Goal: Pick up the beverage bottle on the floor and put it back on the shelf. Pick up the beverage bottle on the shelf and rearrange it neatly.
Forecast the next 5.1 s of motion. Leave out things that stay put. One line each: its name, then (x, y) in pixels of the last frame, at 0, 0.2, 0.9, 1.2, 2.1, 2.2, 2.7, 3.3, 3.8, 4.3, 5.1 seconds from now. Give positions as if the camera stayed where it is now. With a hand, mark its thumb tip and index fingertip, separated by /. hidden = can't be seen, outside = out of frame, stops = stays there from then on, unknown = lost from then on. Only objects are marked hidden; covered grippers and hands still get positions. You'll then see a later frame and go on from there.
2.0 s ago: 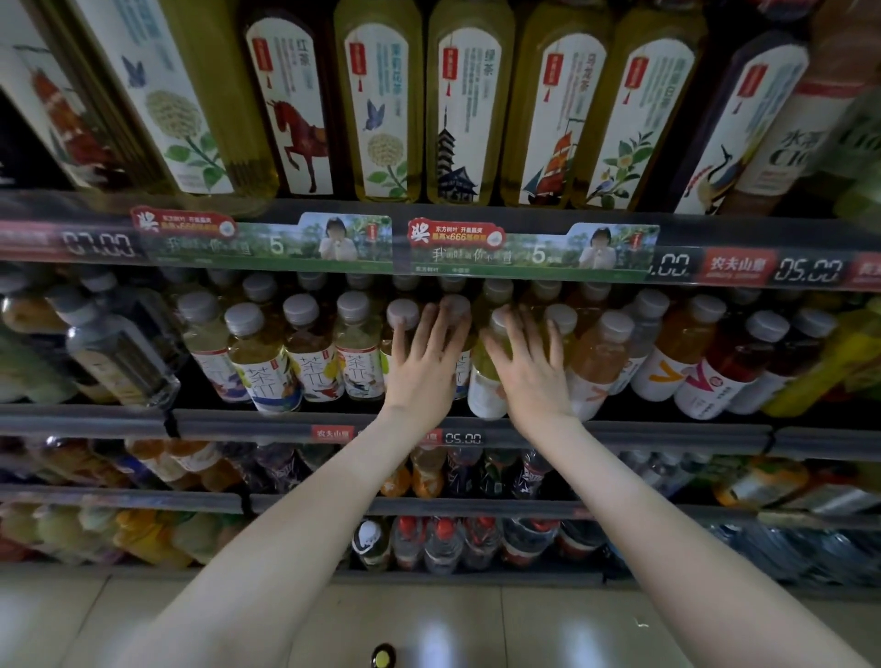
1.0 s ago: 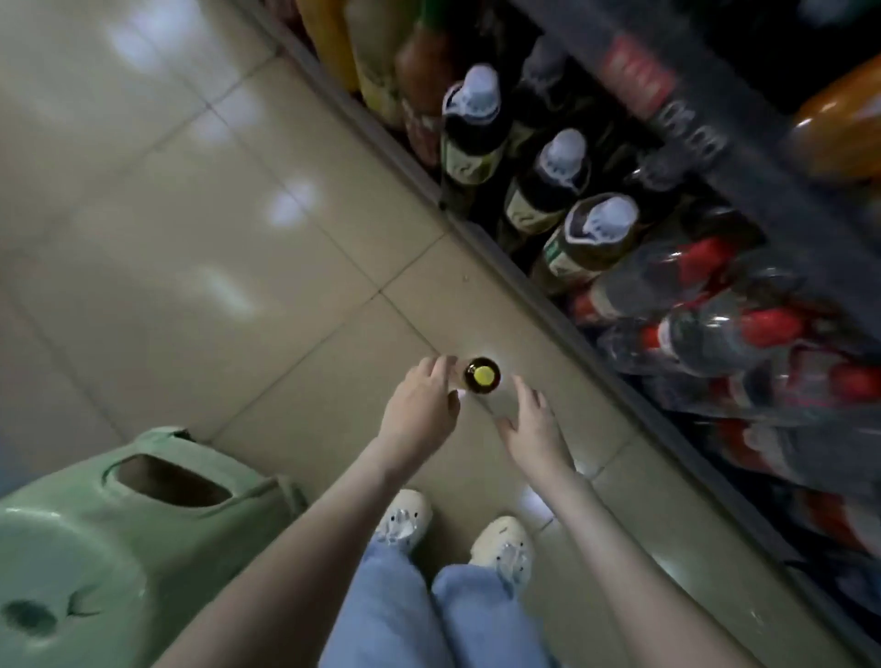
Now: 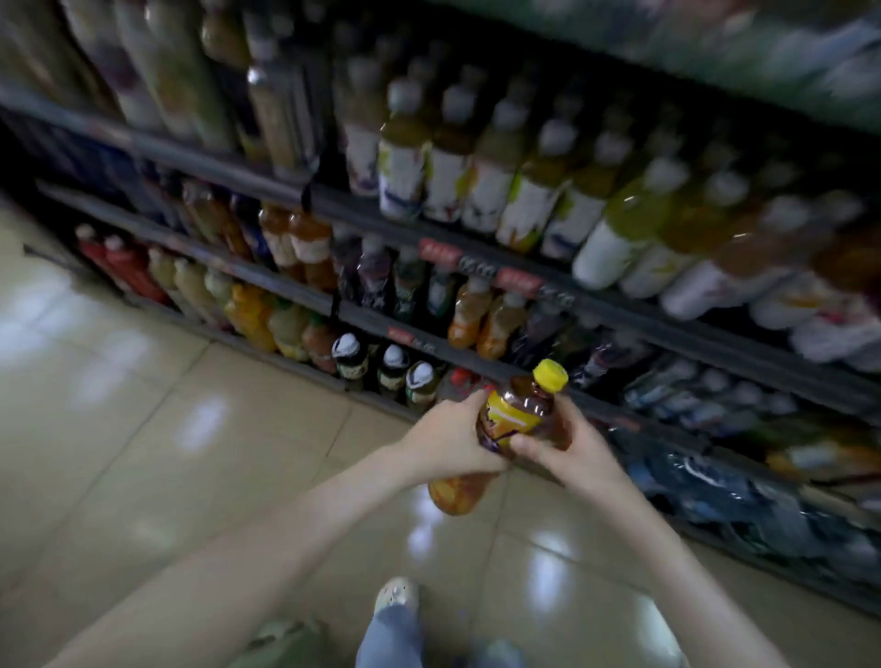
small iced tea bottle with yellow cap and label: (496, 434) (680, 452) outside hidden outside outside outside stops
left hand: (515, 462)/(502, 405) (698, 490)/(682, 430) outside outside unknown
right hand: (507, 441)/(526, 398) (658, 474)/(684, 435) unknown

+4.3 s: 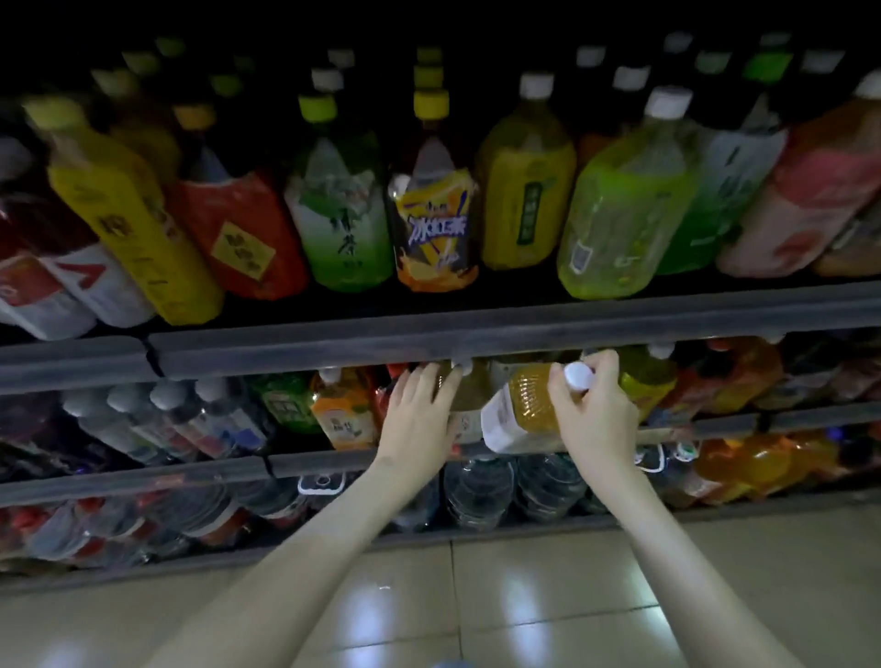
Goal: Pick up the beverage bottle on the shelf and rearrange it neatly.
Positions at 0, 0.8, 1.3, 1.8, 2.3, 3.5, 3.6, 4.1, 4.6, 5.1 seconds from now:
large tea bottle with white label and white cap: (530, 408) (509, 399) (515, 401) stops
large lime-green bottle with white cap: (629, 204) (629, 204) (629, 204) (647, 213) (673, 254) (528, 429) (599, 454) outside outside outside
large green tea bottle with green cap and green-white label: (723, 172) (723, 172) (723, 172) (723, 172) (723, 172) (723, 172) (723, 172) (723, 172) (723, 172) (755, 200)
left hand: (449, 429)/(455, 375) (468, 419)/(467, 364) (557, 360)/(565, 316) (691, 141)/(652, 90) (718, 268)/(715, 250) (545, 511)/(500, 361) (633, 538)/(560, 388) outside (767, 151)/(739, 62) (792, 171)/(761, 148)
right hand: (558, 365)/(582, 373) (503, 384)/(528, 347) (550, 410)/(555, 349) (769, 237)/(786, 162) (704, 301)/(701, 183) (528, 432)/(550, 304) (650, 379)/(652, 300) outside outside outside

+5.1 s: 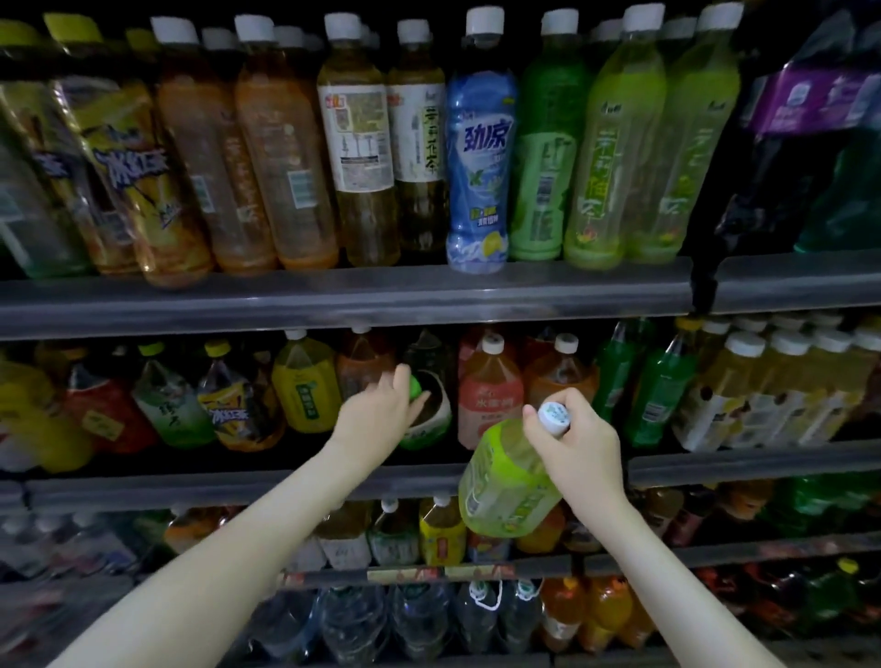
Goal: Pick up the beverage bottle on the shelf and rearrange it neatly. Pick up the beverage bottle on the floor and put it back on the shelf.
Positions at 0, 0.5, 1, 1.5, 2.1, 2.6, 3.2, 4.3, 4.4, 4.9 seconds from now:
large lime-green bottle with white cap: (512, 475) (451, 443) (418, 425) (411, 414) (334, 422) (296, 413) (304, 411) stops
large green tea bottle with green cap and green-white label: (421, 410) (346, 415) (300, 410) (299, 412) (187, 437) (182, 458) (398, 485) (443, 474) (402, 482) (200, 471)
left hand: (416, 402)/(395, 388) (320, 365)/(297, 351) (277, 358)/(260, 338) (287, 362)/(275, 337) (143, 372)/(136, 372) (155, 396)/(139, 393) (374, 392)/(370, 398) (415, 487)/(405, 435) (342, 492)/(339, 461) (94, 461)/(119, 422)
right hand: (525, 409)/(546, 426) (462, 373)/(474, 387) (421, 363)/(434, 375) (408, 357)/(424, 363) (324, 364)/(341, 370) (239, 418)/(278, 348) (372, 476)/(392, 448) (414, 458)/(457, 405) (371, 468)/(412, 412) (145, 458)/(219, 409)

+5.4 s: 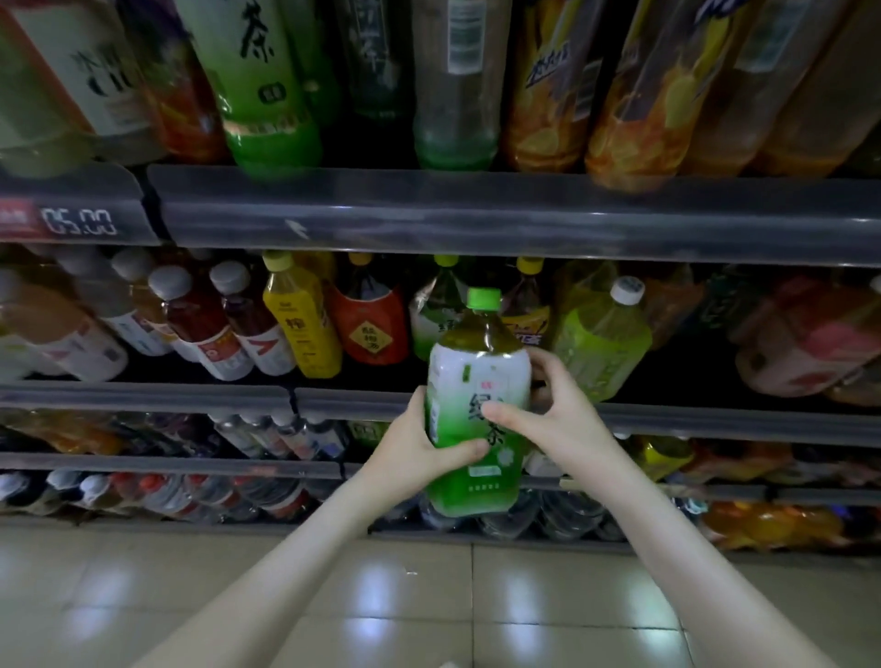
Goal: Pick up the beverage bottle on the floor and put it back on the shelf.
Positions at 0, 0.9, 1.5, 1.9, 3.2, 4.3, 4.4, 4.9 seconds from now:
large green tea bottle with green cap and green-white label: (478, 410) (566, 530) (606, 513) (675, 538) (603, 460) stops
large tea bottle with dark green label and white cap: (617, 456) (617, 456) (617, 456) (610, 471) (510, 527) (764, 509) (792, 458) (734, 351)
left hand: (494, 448)/(461, 392) (549, 552)/(530, 492) (587, 480)/(605, 458) (634, 446)/(620, 422) (499, 505)/(494, 476) (729, 511)/(724, 437) (685, 441)/(684, 390) (654, 334)/(598, 288)
right hand: (474, 410)/(512, 342) (540, 539)/(593, 497) (589, 516)/(642, 489) (652, 540)/(724, 538) (580, 461)/(637, 443) (699, 541)/(761, 462) (738, 492)/(820, 425) (700, 368)/(754, 326)

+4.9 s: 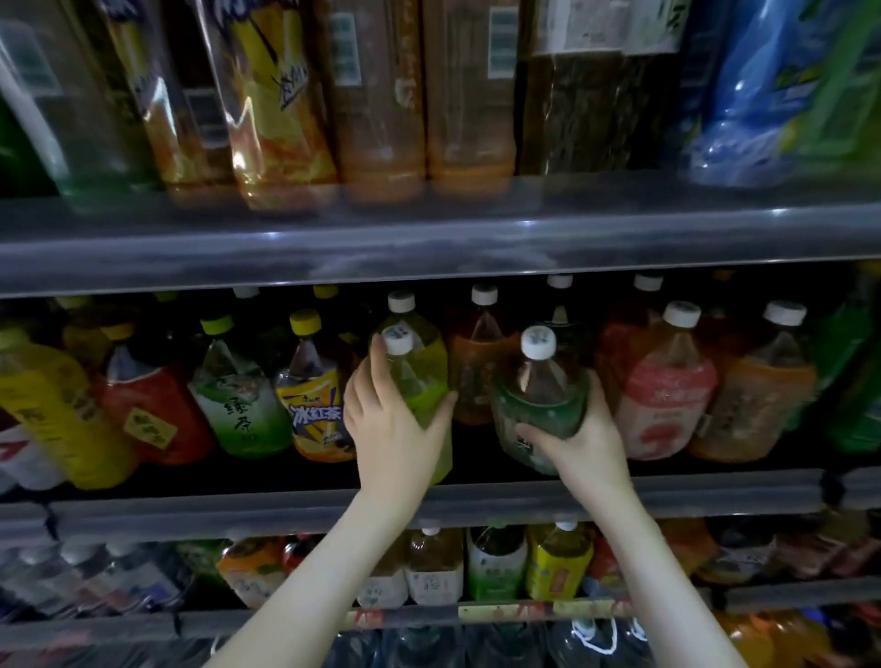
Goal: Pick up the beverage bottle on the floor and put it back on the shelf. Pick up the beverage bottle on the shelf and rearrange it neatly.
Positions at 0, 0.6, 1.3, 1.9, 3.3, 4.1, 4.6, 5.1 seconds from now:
large lime-green bottle with white cap: (413, 399) (412, 420) (513, 447) (652, 515) (274, 502) (293, 467) (239, 443) (166, 437)
large tea bottle with dark green label and white cap: (540, 402) (564, 380) stops
large plum drink bottle with red label and gold cap: (149, 402) (149, 402) (149, 402) (149, 402) (149, 402) (163, 434) outside outside
left hand: (452, 391)/(378, 343) (412, 358)/(392, 367) (532, 327)/(518, 321) (711, 394)/(688, 398) (97, 403)/(106, 355) (142, 433)/(118, 403) outside outside
right hand: (515, 428)/(553, 371) (563, 436)/(557, 352) (772, 460)/(806, 391) (767, 354)/(775, 298) (187, 538)/(251, 428) (190, 503)/(275, 394) (139, 484)/(198, 384) (73, 465)/(134, 384)

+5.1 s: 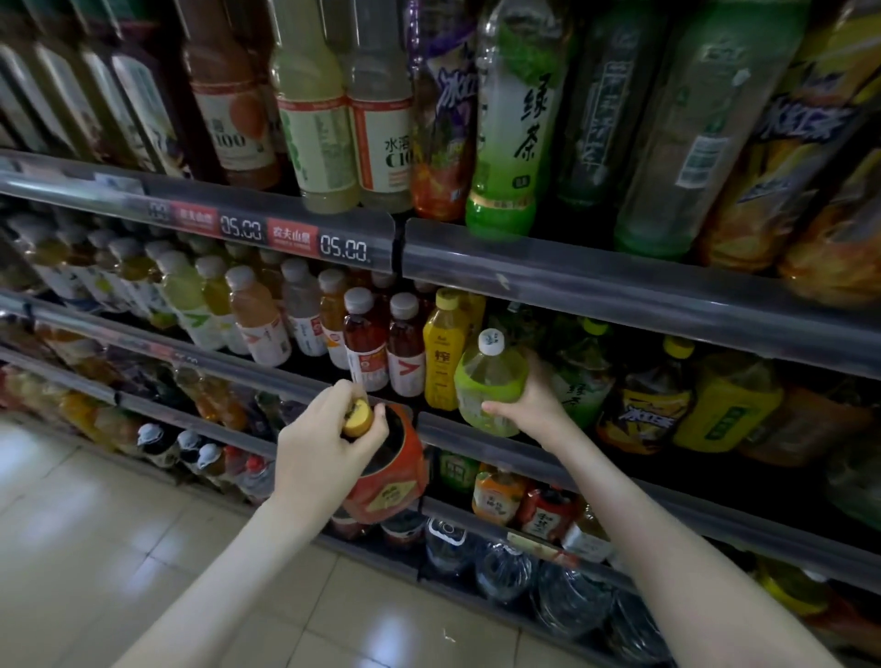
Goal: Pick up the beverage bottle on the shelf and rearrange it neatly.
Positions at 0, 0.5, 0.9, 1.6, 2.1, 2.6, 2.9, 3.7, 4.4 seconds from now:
large plum drink bottle with red label and gold cap: (379, 461) (449, 465) (625, 498) outside outside outside outside outside outside
large tea bottle with orange label and white cap: outside outside outside outside outside outside outside outside (860, 472)
left hand: (378, 405)/(359, 419) (456, 406)/(436, 417) (707, 453)/(674, 447) outside outside outside outside outside (590, 397)/(574, 362)
right hand: (479, 404)/(509, 350) (516, 395)/(535, 342) (659, 538)/(663, 423) outside outside outside outside outside (659, 425)/(701, 372)

